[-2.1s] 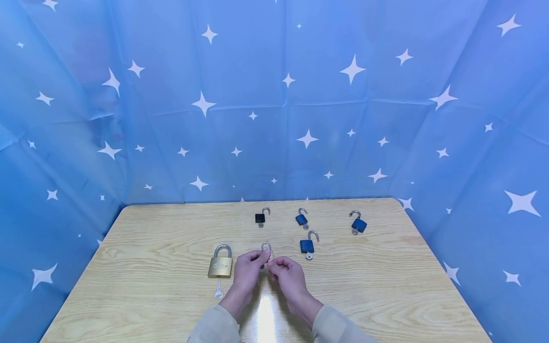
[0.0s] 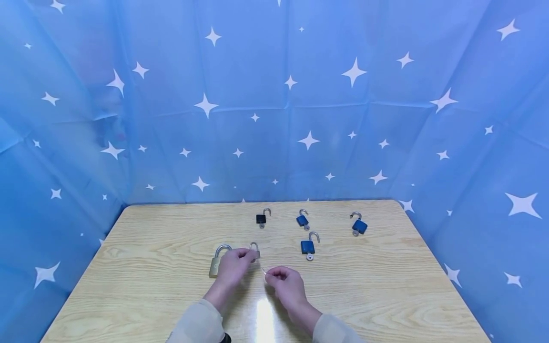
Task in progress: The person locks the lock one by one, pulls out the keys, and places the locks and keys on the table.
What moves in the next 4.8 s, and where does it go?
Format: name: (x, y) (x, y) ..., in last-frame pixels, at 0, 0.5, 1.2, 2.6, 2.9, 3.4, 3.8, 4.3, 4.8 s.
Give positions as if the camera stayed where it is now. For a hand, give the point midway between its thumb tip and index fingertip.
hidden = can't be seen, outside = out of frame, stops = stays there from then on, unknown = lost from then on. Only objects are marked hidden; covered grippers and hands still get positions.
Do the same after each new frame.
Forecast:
small brass padlock: (255, 252) (247, 260) (248, 266) stops
small silver key for brass padlock: (264, 272) (262, 278) (262, 283) (248, 284) (244, 284) (243, 287) stops
left hand: (263, 255) (255, 263) (252, 268) (236, 254) (235, 251) (236, 251) (236, 252) (237, 253) (248, 248)
right hand: (272, 277) (269, 285) (269, 289) (256, 291) (253, 290) (253, 292) (254, 291) (256, 289) (281, 270)

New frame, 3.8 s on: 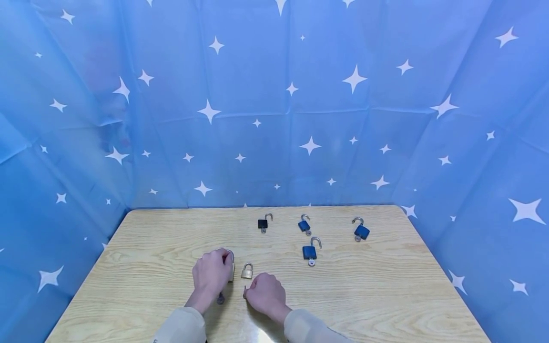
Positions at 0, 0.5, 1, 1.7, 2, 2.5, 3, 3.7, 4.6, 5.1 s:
black padlock: (262, 224) (262, 224) (262, 224) (262, 224) (264, 222) (265, 221) (265, 226) (273, 231) (278, 254) (281, 259)
small silver key for black padlock: (263, 231) (263, 231) (263, 231) hidden hidden hidden hidden hidden (277, 267) (281, 270)
left hand: (238, 257) (238, 258) (250, 253) (267, 231) (268, 227) (270, 226) (268, 232) (278, 235) (288, 257) (290, 260)
right hand: (255, 297) (257, 294) (282, 276) (319, 264) (323, 263) (321, 264) (318, 265) (310, 263) (300, 244) (297, 245)

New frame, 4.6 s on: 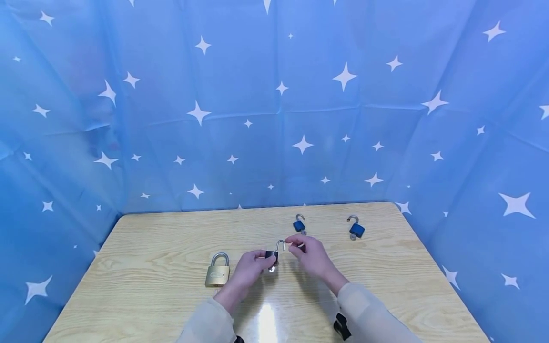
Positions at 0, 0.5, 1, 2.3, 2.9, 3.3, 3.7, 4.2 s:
black padlock: (272, 255) (276, 261) (280, 263) (280, 266) (278, 265) (277, 265) (276, 266) (272, 259)
small silver key for black padlock: (272, 269) (276, 272) (281, 275) (280, 278) (280, 278) (278, 279) (277, 280) hidden
left hand: (282, 259) (285, 262) (288, 263) (290, 267) (290, 266) (289, 267) (288, 267) (285, 260)
right hand: (294, 245) (292, 246) (285, 246) (284, 253) (285, 256) (284, 256) (283, 254) (291, 266)

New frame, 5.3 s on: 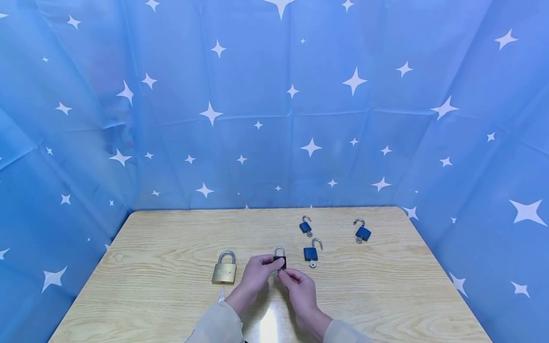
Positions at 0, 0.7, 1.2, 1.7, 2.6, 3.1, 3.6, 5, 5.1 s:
black padlock: (280, 261) (279, 266) (277, 269) (278, 269) (278, 265) (273, 258) (268, 261) (270, 271) (270, 271)
small silver key for black padlock: (280, 272) (279, 276) (277, 280) (278, 279) (281, 279) (280, 281) (277, 283) (275, 289) (274, 289)
left hand: (291, 262) (290, 267) (288, 270) (288, 270) (289, 267) (284, 261) (276, 264) (274, 271) (273, 271)
right hand: (286, 272) (285, 277) (284, 280) (284, 281) (287, 285) (286, 288) (282, 291) (283, 297) (282, 297)

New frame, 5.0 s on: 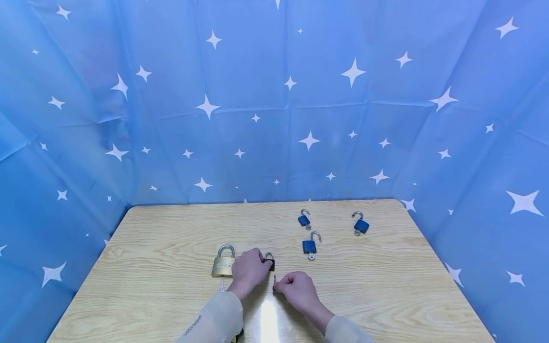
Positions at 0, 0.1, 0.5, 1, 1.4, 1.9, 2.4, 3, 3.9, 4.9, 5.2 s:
large blue padlock with key: (310, 246) (310, 246) (310, 246) (310, 246) (310, 246) (310, 246) (310, 246) (310, 246) (309, 246) (298, 247) (295, 249)
left hand: (273, 264) (272, 264) (269, 255) (260, 248) (260, 249) (263, 250) (281, 252) (308, 252) (315, 248) (304, 253) (300, 251)
right hand: (282, 289) (281, 290) (279, 287) (278, 287) (279, 286) (281, 286) (305, 269) (334, 252) (336, 249) (332, 248) (327, 243)

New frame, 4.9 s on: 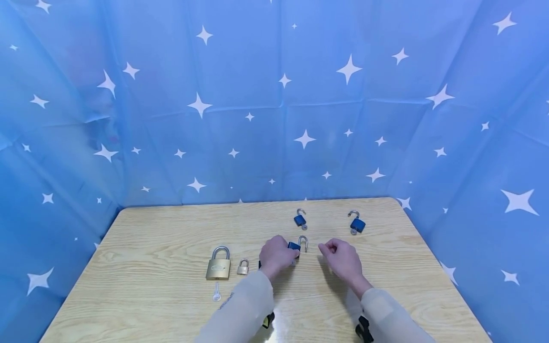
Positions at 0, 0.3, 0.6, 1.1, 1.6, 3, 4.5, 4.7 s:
large blue padlock with key: (294, 249) (291, 250) (287, 255) (283, 262) (284, 264) (290, 268) (284, 260) (284, 260)
left hand: (300, 253) (296, 252) (294, 255) (291, 263) (292, 264) (301, 268) (294, 260) (294, 258)
right hand: (329, 249) (323, 243) (313, 239) (303, 243) (299, 242) (295, 249) (298, 271) (293, 271)

